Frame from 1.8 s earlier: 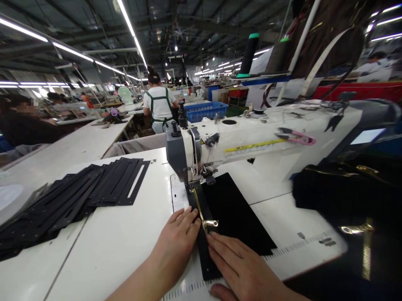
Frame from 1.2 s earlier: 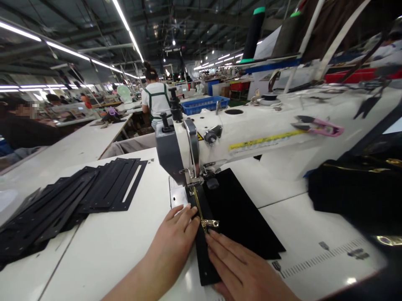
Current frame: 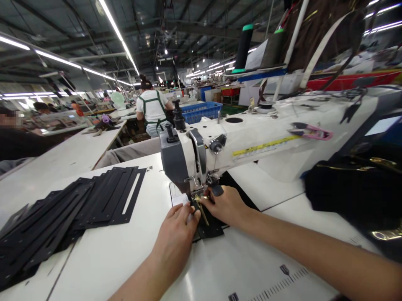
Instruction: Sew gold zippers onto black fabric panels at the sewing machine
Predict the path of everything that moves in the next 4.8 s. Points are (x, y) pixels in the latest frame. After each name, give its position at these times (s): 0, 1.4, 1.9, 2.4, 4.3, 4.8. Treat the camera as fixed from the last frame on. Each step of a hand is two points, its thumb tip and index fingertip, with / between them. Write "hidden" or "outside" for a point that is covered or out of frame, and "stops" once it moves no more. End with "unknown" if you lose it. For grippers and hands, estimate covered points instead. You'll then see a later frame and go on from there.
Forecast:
black fabric panel with gold zipper: (223, 201) (228, 192) (224, 191) (221, 186) (232, 218) (247, 218)
left hand: (194, 221)/(202, 212) (198, 215)/(201, 216) (195, 223)/(202, 218) (195, 207)/(200, 207) (185, 231)/(191, 242) (251, 250)/(255, 231)
right hand: (200, 195)/(205, 194) (208, 217)/(200, 209) (213, 216)/(202, 209) (207, 200)/(199, 200) unknown

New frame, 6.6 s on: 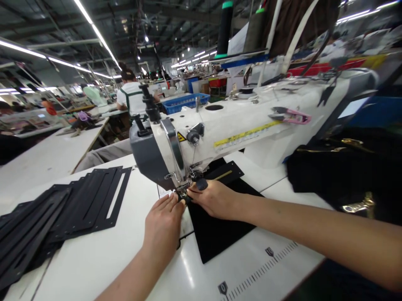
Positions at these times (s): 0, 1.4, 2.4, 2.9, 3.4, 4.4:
right hand: (195, 200)/(189, 199) (192, 196)/(185, 197) outside/(238, 284) outside outside/(374, 295) (210, 281)/(217, 292)

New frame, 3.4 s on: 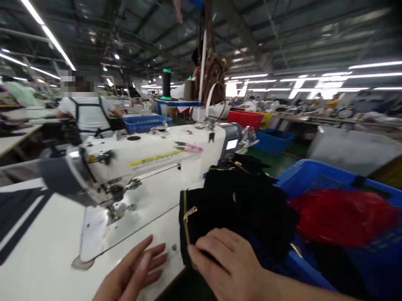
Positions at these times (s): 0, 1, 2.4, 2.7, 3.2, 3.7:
black fabric panel with gold zipper: (223, 219) outside (142, 258) (130, 279) (150, 253) (151, 253)
left hand: (149, 252)/(157, 239) outside/(73, 298) (56, 297)/(84, 283) outside/(92, 273) (123, 298)/(109, 241) outside/(114, 236)
right hand: (202, 253)/(191, 250) (102, 282)/(104, 288) outside (134, 251)/(133, 241) (147, 198)/(154, 203) (160, 215)/(164, 196)

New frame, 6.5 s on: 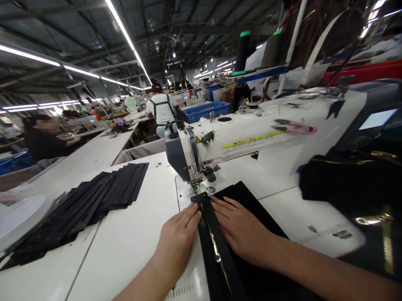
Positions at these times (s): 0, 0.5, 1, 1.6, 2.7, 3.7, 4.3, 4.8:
black fabric panel with gold zipper: (244, 241) (243, 221) (243, 219) (241, 224) (234, 202) (236, 207) (237, 213) (237, 213)
black slotted zipper facing strip: (215, 247) (210, 226) (211, 225) (211, 232) (206, 213) (210, 219) (210, 222) (206, 222)
left hand: (192, 223)/(202, 215) (197, 223)/(203, 211) (195, 224)/(204, 211) (200, 222)/(205, 213) (198, 205)/(203, 199) (198, 209)/(205, 200) (193, 203)/(203, 198) (192, 214)/(202, 206)
right hand: (218, 225)/(200, 209) (218, 224)/(202, 203) (219, 225)/(208, 199) (220, 223)/(199, 206) (216, 212)/(198, 198) (215, 210)/(198, 196) (212, 208)/(198, 197) (223, 260)/(213, 258)

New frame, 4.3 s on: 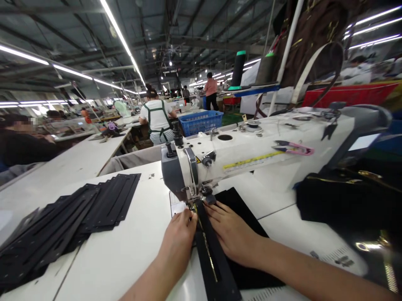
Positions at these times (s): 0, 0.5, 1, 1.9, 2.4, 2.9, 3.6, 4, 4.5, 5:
black fabric panel with gold zipper: (239, 238) (240, 239) (241, 229) (229, 211) (228, 216) (226, 216) (230, 208) (226, 200) (223, 197) (222, 193)
black slotted zipper facing strip: (209, 249) (205, 250) (207, 240) (199, 220) (205, 229) (204, 231) (203, 223) (200, 212) (197, 207) (197, 206)
left hand: (190, 225)/(201, 218) (189, 239)/(201, 229) (193, 235)/(201, 227) (186, 237)/(197, 222) (196, 233)/(203, 223) (193, 240)/(203, 228) (197, 236)/(203, 232) (195, 221)/(203, 219) (193, 221)/(200, 217) (192, 219)/(199, 213)
right hand: (212, 232)/(196, 219) outside/(214, 297) (225, 281)/(213, 287) (203, 231)/(200, 223) (204, 212)/(202, 214) (207, 224)/(201, 221) (212, 243)/(204, 248) (206, 225)/(197, 229) (204, 217)/(195, 220) (202, 213)/(198, 218)

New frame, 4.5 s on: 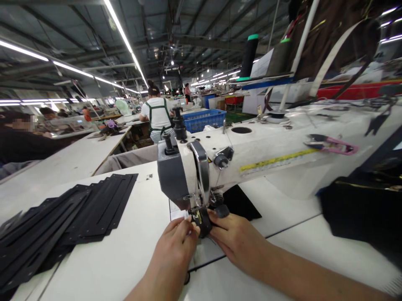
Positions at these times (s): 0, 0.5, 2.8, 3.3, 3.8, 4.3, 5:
black fabric panel with gold zipper: (234, 205) (232, 200) (247, 244) (250, 250) (252, 262) (247, 250) (248, 253)
black slotted zipper facing strip: (202, 217) (201, 214) (238, 251) (235, 222) (233, 216) (234, 206) (234, 208)
left hand: (196, 235)/(205, 230) (195, 232)/(204, 223) outside (266, 296)/(288, 288) (200, 246)/(204, 236) (191, 225)/(194, 227) (191, 234)/(200, 229)

